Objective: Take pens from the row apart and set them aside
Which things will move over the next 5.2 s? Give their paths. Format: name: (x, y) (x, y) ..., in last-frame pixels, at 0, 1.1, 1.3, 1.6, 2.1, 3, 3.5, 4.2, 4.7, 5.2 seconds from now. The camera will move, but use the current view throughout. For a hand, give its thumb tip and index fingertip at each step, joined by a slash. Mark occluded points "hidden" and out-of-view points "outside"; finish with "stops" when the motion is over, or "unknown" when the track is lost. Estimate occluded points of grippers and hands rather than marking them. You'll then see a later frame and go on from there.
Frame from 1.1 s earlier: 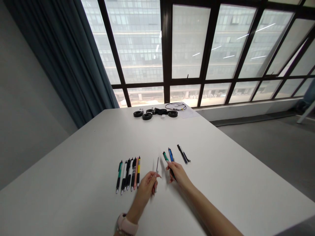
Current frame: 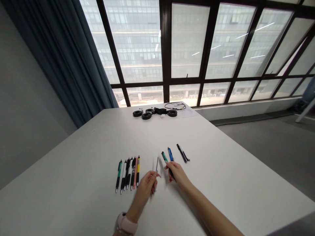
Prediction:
thin pen ink refill: (157, 167) (157, 167) (157, 167) (157, 167) (156, 167) (156, 166) (157, 166) (160, 167) (161, 172) (162, 172)
left hand: (158, 172)/(159, 177) (158, 172)/(159, 177) (158, 172)/(159, 177) (158, 172)/(158, 177) (157, 172)/(159, 177) (158, 173)/(158, 176) (157, 172)/(157, 170) (159, 174)/(159, 173) (161, 176)/(160, 178) (163, 178)/(161, 179)
right hand: (165, 161)/(165, 168) (164, 162)/(165, 169) (164, 162)/(165, 169) (164, 162)/(165, 170) (163, 162)/(164, 169) (161, 165)/(164, 169) stops

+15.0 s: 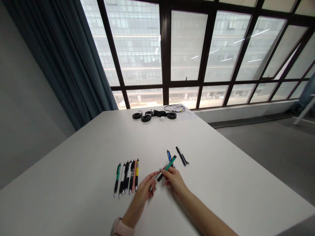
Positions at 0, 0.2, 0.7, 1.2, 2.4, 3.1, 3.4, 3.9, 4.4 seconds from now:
green and black pen barrel: (167, 168) (167, 168) (167, 168) (167, 168) (167, 167) (174, 161) (168, 166) (167, 167) (166, 168)
left hand: (156, 176)/(159, 172) (156, 175)/(159, 173) (154, 176)/(156, 184) (157, 177)/(157, 185) (157, 178)/(159, 185) (156, 177)/(158, 181) (156, 176)/(156, 180) stops
right hand: (160, 169)/(162, 173) (160, 169)/(162, 173) (160, 169)/(162, 173) (160, 169)/(162, 173) (161, 167)/(162, 173) (171, 158)/(168, 165) (164, 164)/(163, 172) (163, 165)/(160, 171) (160, 169)/(157, 172)

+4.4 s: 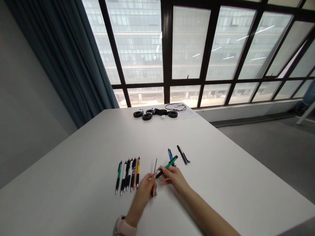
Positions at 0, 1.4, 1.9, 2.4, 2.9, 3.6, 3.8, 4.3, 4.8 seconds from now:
green and black pen barrel: (167, 167) (160, 162) (158, 161) (158, 177) (159, 173) (158, 162) stops
thin pen ink refill: (155, 168) (148, 165) stops
left hand: (156, 174)/(156, 180) (150, 169)/(153, 173) stops
right hand: (161, 167)/(158, 170) (157, 163)/(162, 166) (156, 163)/(160, 165) (155, 175)/(159, 186) (157, 171)/(161, 183) (155, 163)/(160, 164) stops

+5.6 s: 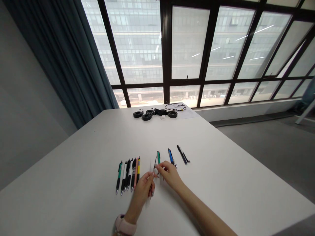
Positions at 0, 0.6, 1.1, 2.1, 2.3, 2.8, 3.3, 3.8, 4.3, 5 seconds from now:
thin pen ink refill: (155, 166) (158, 168) (160, 168) (159, 169) (159, 170) (159, 170) (159, 171) (160, 169) (167, 162) hidden
left hand: (155, 171)/(158, 176) (158, 174)/(160, 180) (160, 177)/(162, 179) (160, 177)/(158, 186) (160, 178)/(158, 187) (161, 178)/(159, 186) (161, 178)/(157, 187) (161, 179)/(158, 186) (160, 177)/(159, 185) (158, 177)/(158, 184)
right hand: (157, 165)/(156, 170) (157, 166)/(159, 172) (157, 166)/(161, 172) (156, 168)/(160, 174) (156, 168)/(160, 174) (156, 169)/(160, 174) (156, 171)/(159, 176) (159, 169)/(162, 174) (167, 161)/(167, 166) (164, 164)/(162, 162)

